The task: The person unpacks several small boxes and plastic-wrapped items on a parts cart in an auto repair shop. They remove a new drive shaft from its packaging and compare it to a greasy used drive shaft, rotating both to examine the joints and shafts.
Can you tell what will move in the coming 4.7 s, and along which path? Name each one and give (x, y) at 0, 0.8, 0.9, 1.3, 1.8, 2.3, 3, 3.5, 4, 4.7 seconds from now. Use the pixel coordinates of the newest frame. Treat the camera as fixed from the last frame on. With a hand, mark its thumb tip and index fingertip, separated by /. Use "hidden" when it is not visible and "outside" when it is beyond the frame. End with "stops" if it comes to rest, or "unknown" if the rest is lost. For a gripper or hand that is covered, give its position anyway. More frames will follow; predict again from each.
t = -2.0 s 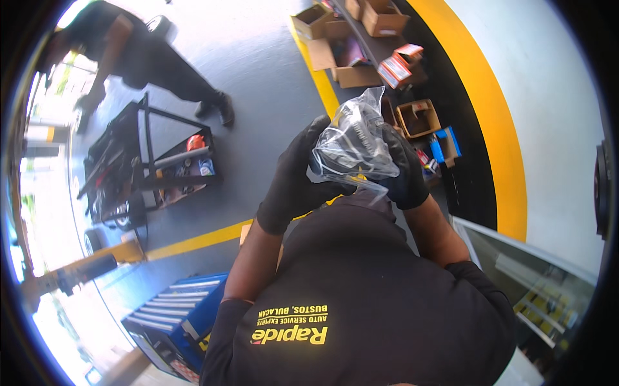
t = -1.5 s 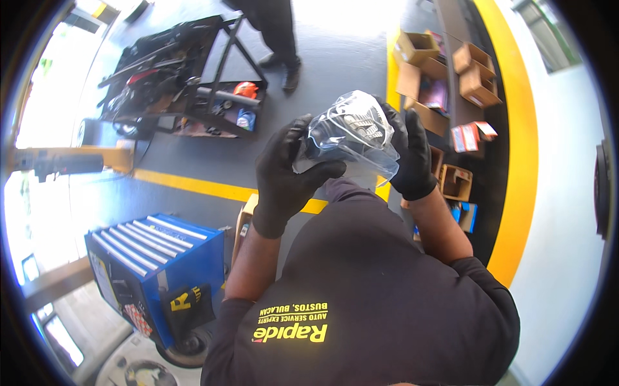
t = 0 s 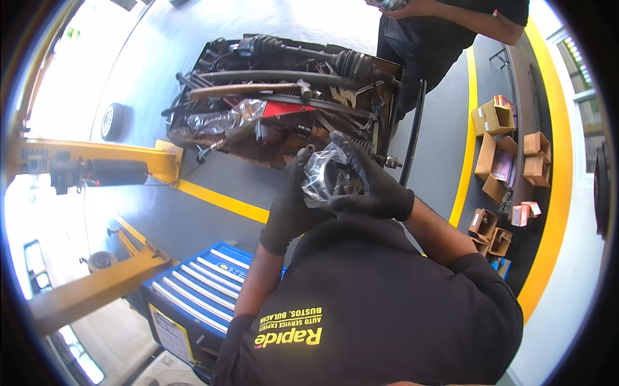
black rubber boot in clear plastic bag: (332, 176) (290, 132) (275, 129) (231, 85) (226, 73) (220, 82) (217, 76) (250, 98) (239, 116) (252, 116)
left hand: (335, 208)/(304, 153) (286, 159)/(282, 103) (270, 152)/(272, 100) (233, 108)/(225, 64) (228, 95)/(224, 55) (209, 99)/(227, 63) (214, 90)/(228, 64) (230, 117)/(231, 66) (228, 102)/(234, 102) (233, 120)/(245, 104)
right hand: (334, 206)/(339, 134) (299, 136)/(309, 117) (287, 133)/(299, 115) (319, 171)/(326, 162) (315, 176)/(322, 174) (317, 180)/(320, 181) (325, 159)/(327, 157) (251, 127)/(282, 103) (249, 128)/(265, 114) (283, 132)/(292, 127)

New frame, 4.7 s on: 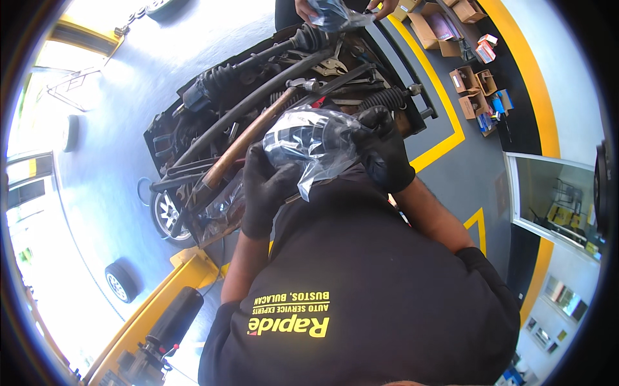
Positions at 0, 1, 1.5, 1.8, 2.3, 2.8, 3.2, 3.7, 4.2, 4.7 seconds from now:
black rubber boot in clear plastic bag: (309, 145) (308, 152) (289, 149) (295, 147) (293, 142) (296, 138) (287, 63) (311, 66) (314, 61) (314, 61)
rubber boot with metal clamps in clear plastic bag: (336, 14) (336, 14) (386, 85) (398, 81) (417, 87) (421, 95) (427, 115) (438, 135) (357, 102) (233, 192)
left hand: (294, 165)/(282, 141) (290, 167)/(286, 146) (278, 162)/(272, 148) (288, 161)/(279, 149) (288, 158)/(278, 145) (286, 154)/(274, 139) (290, 78)/(268, 67) (318, 102)/(308, 78) (223, 257)/(217, 257) (224, 296)/(225, 298)
right hand: (358, 133)/(360, 121) (352, 128)/(349, 114) (367, 93)/(399, 68) (389, 85)/(403, 68) (453, 98)/(429, 76) (452, 96)/(422, 72) (455, 112)/(431, 82) (433, 133)/(455, 107) (371, 107)/(357, 81) (235, 188)/(211, 183)

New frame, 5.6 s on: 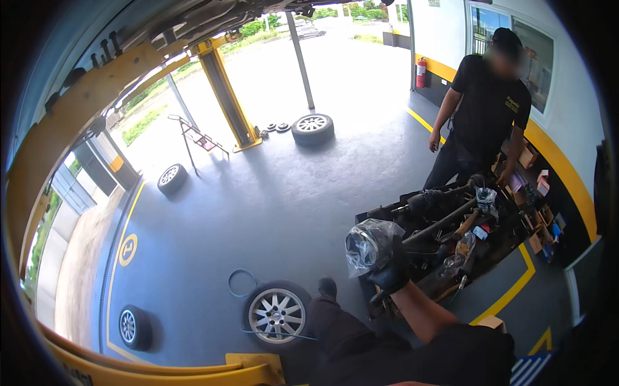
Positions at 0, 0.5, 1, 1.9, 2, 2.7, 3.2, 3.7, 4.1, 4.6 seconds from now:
rubber boot with metal clamps in clear plastic bag: (371, 246) (419, 197) (387, 141) (355, 8) (360, 4) (335, 126) (327, 175) (324, 258) (348, 360) (439, 366)
left hand: (292, 364)/(288, 363) (275, 236)/(273, 236) (303, 164)/(303, 164) (344, 131)/(347, 131) (345, 131)/(348, 131) (324, 124)/(331, 129) (326, 170)/(340, 177) (333, 236)/(345, 251) (394, 300)/(407, 310) (439, 301)/(449, 298)
right hand: (395, 233)/(368, 229) (441, 196)/(436, 186) (392, 147)/(402, 142) (354, 27)/(361, 20) (359, 26)/(367, 20) (338, 126)/(340, 127) (322, 174)/(330, 187) (319, 265)/(327, 280) (338, 379)/(351, 376) (449, 382)/(453, 366)

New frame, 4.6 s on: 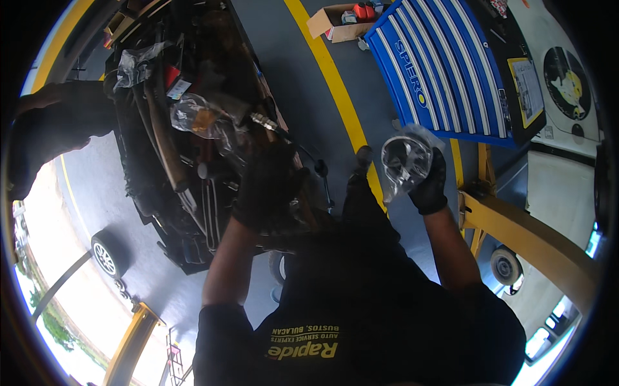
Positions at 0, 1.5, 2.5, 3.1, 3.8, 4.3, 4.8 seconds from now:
rubber boot with metal clamps in clear plastic bag: (407, 160) (315, 46) outside outside outside outside outside
left hand: (303, 170)/(298, 151) (281, 154)/(268, 144) outside outside outside outside outside
right hand: (438, 150)/(413, 138) (323, 42)/(308, 31) outside outside outside outside outside

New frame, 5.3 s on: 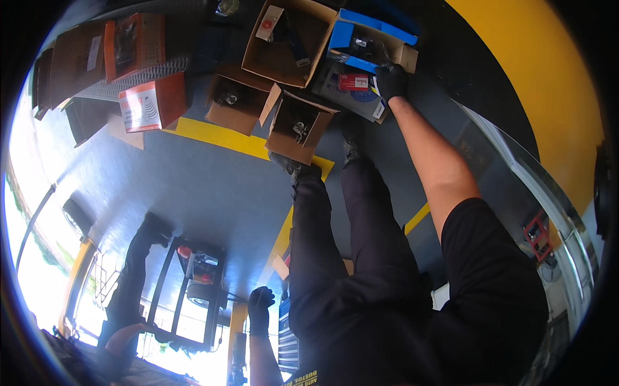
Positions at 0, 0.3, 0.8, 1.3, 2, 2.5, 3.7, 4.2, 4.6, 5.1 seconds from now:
rubber boot with metal clamps in clear plastic bag: (365, 47) (373, 45) (296, 59) hidden hidden hidden hidden hidden hidden hidden
small blue carton: (372, 44) (376, 41) (285, 53) (302, 42) (302, 42) (302, 42) (302, 42) hidden hidden hidden
orange and white boot kit box: (152, 104) (152, 104) (152, 104) (152, 104) (165, 111) (264, 58) (268, 73) stops
open orange and white box with bagged boot: (134, 44) (134, 44) (134, 44) (134, 44) (133, 40) (144, 48) (256, 357) (261, 353) (241, 345) (209, 359)
left hand: (264, 290)/(266, 288) (284, 296)/(286, 294) (289, 297)/(293, 298) (290, 285)/(293, 284) (146, 54)/(100, 50) (150, 63)/(116, 46) outside (279, 372)/(272, 370) (248, 365)/(245, 360) (215, 372)/(212, 371)
right hand: (377, 66)/(379, 67) (383, 69)/(386, 67) (316, 42)/(307, 33) (330, 99)/(329, 92) (173, 122)/(149, 84) (273, 85)/(281, 44) (247, 374)/(217, 347) (257, 373)/(243, 361) (236, 362)/(228, 349) (202, 369)/(194, 359)

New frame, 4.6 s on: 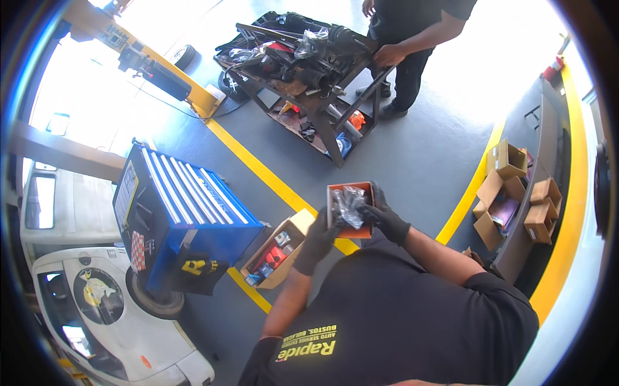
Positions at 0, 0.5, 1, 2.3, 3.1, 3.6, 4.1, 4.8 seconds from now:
open orange and white box with bagged boot: (350, 209) (302, 92) (293, 79) (256, 66) (257, 58) (253, 56) stops
left hand: (342, 223)/(336, 210) (282, 93)/(283, 85) (281, 76)/(285, 69) (255, 58)/(257, 53) (252, 51)/(254, 45) (236, 53)/(241, 47) (223, 77)/(226, 77) (227, 85)/(228, 85)
right hand: (362, 209)/(361, 192) (325, 90)/(330, 80) (292, 82)/(291, 73) (280, 68)/(286, 57) (270, 47)/(275, 40) (319, 29)/(324, 26) (323, 39)/(327, 35) (322, 26)/(326, 25)

